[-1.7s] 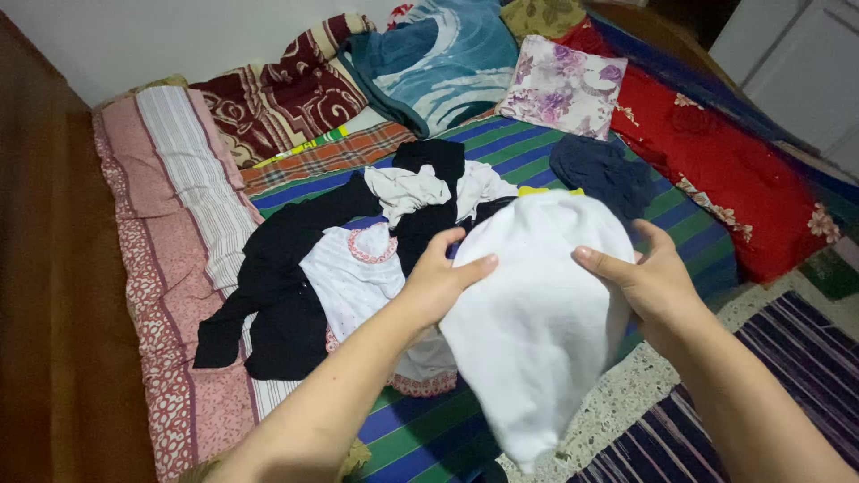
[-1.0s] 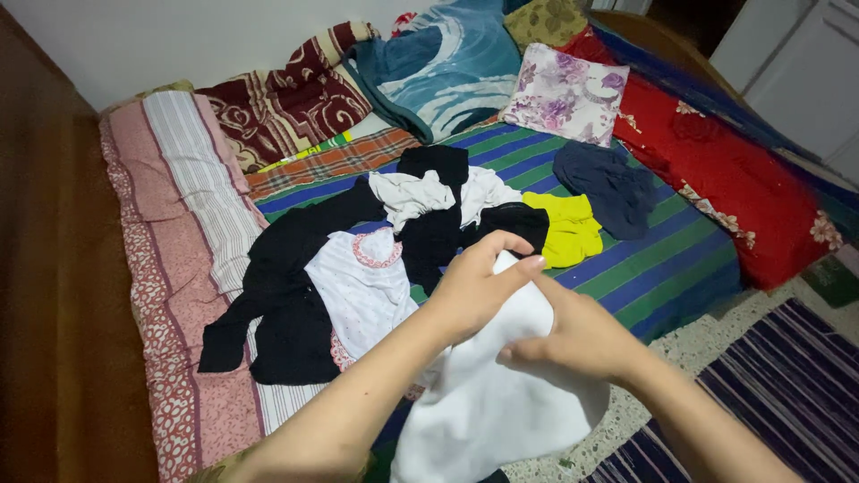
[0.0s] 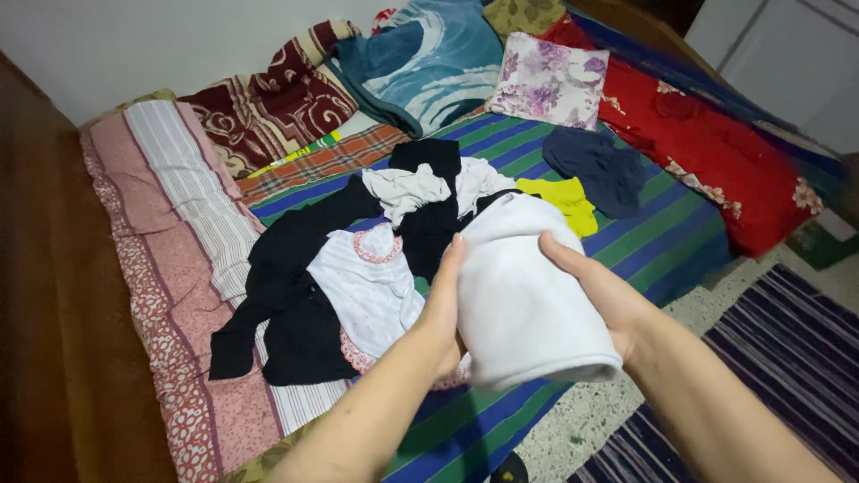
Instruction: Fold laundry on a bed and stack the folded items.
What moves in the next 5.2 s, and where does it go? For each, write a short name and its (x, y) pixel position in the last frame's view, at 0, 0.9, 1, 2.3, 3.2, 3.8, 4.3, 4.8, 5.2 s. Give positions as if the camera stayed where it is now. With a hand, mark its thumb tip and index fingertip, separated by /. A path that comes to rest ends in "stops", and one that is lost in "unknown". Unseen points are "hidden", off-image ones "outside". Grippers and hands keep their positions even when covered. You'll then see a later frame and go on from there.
white fleece garment: (530, 295) outside outside hidden hidden hidden hidden hidden hidden
left hand: (456, 238)/(497, 258) (735, 436)/(745, 448) outside unknown
right hand: (544, 238)/(502, 262) outside outside unknown

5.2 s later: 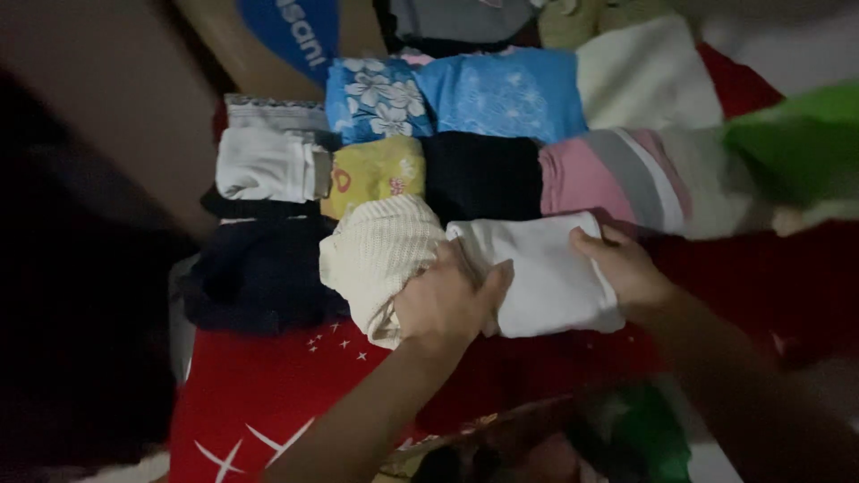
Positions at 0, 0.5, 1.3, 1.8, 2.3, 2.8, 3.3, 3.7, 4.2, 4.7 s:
white fleece garment: (540, 275) (542, 273) (527, 302) hidden hidden hidden hidden hidden hidden hidden
left hand: (507, 268)/(450, 262) (549, 287)/(507, 240) (350, 354)/(290, 304) outside outside unknown
right hand: (579, 232)/(566, 235) (545, 252)/(554, 212) (346, 317)/(345, 261) outside outside unknown

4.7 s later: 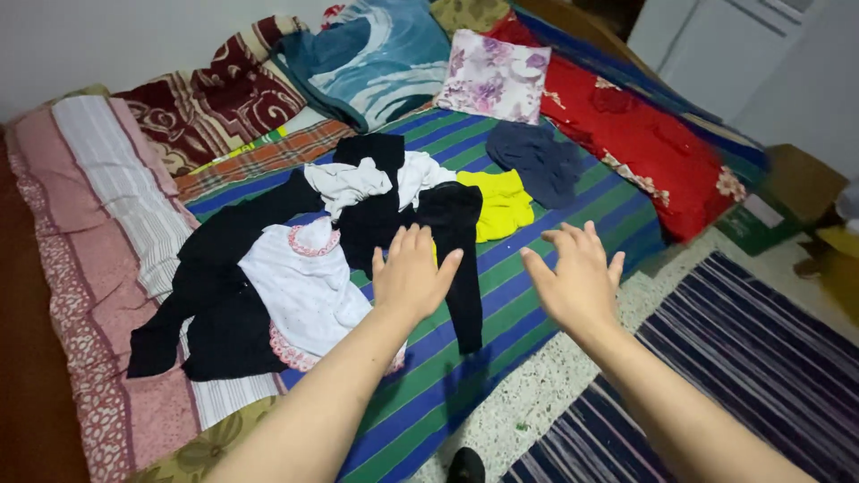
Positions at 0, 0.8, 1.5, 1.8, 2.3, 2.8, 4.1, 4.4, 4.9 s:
black leggings: (458, 248) (458, 248) (458, 248) (458, 248) (456, 238) (458, 211) (561, 161) (636, 139) (612, 198)
left hand: (458, 256)/(423, 227) (441, 194)/(413, 180) (423, 185)/(405, 182) (426, 208)/(411, 203) (430, 226)/(413, 230) (444, 193)/(433, 197) (534, 102)/(531, 118) (621, 167)/(619, 156) (622, 178)/(593, 121)
right hand: (525, 256)/(546, 237) (519, 176)/(532, 165) (473, 176)/(484, 172) (464, 211)/(482, 205) (469, 218)/(501, 215) (458, 182)/(450, 186) (604, 116)/(601, 126) (605, 125)/(611, 126) (629, 154)/(614, 149)

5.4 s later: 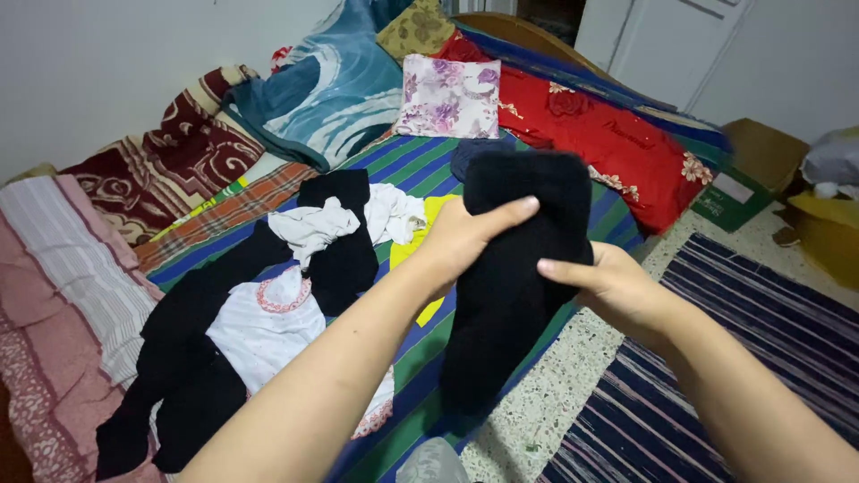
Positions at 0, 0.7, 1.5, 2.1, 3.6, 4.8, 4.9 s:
black leggings: (517, 268) (511, 319) (545, 319) (506, 298) (516, 293) outside hidden
left hand: (528, 208)/(531, 202) (523, 290)/(515, 273) (502, 278)/(447, 256) (503, 267)/(489, 260) (476, 251)/(501, 256) outside unknown
right hand: (544, 264)/(531, 262) (532, 325)/(563, 226) (570, 250)/(562, 259) (538, 277)/(568, 267) (559, 243)/(531, 257) unknown

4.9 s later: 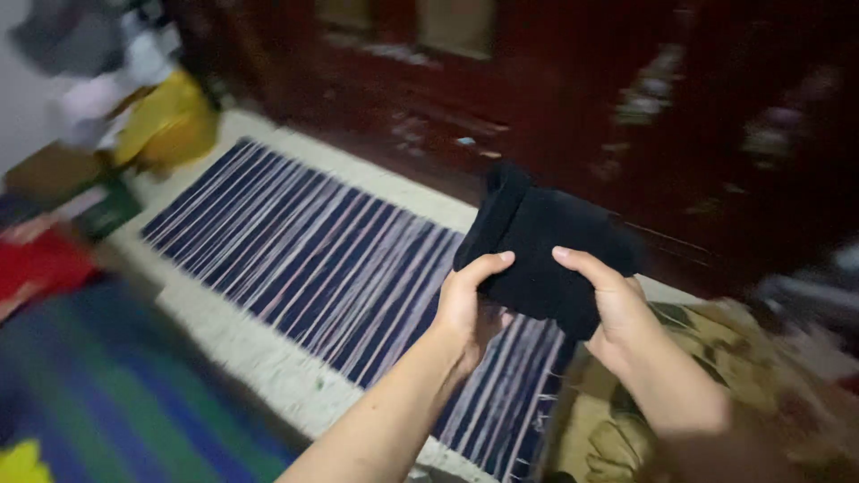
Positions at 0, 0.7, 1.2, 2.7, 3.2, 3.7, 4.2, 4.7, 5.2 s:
black leggings: (544, 252) outside outside outside outside outside outside stops
left hand: (508, 257)/(511, 255) outside outside outside outside outside outside outside outside
right hand: (560, 255)/(554, 243) outside outside unknown

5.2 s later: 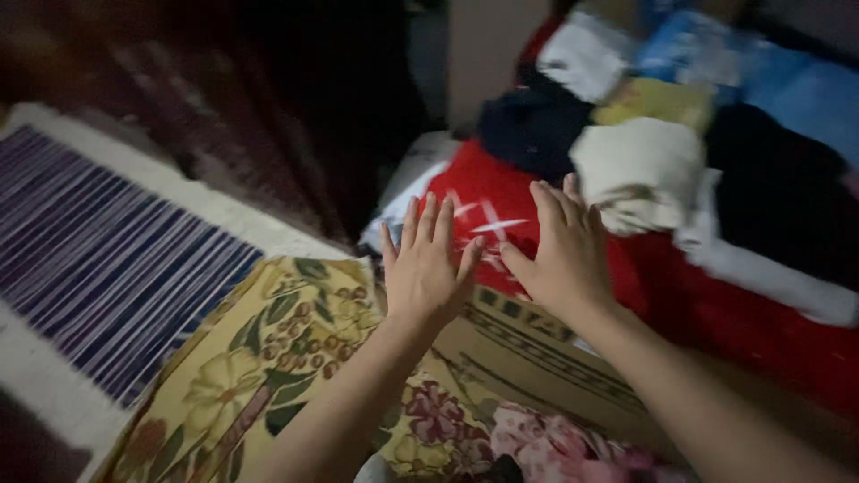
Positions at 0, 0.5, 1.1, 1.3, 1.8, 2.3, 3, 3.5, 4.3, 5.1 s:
left hand: (479, 241)/(442, 198) (129, 254)/(84, 230) outside outside outside outside outside outside outside outside
right hand: (505, 246)/(540, 182) (167, 249)/(165, 196) outside outside outside outside outside outside outside outside

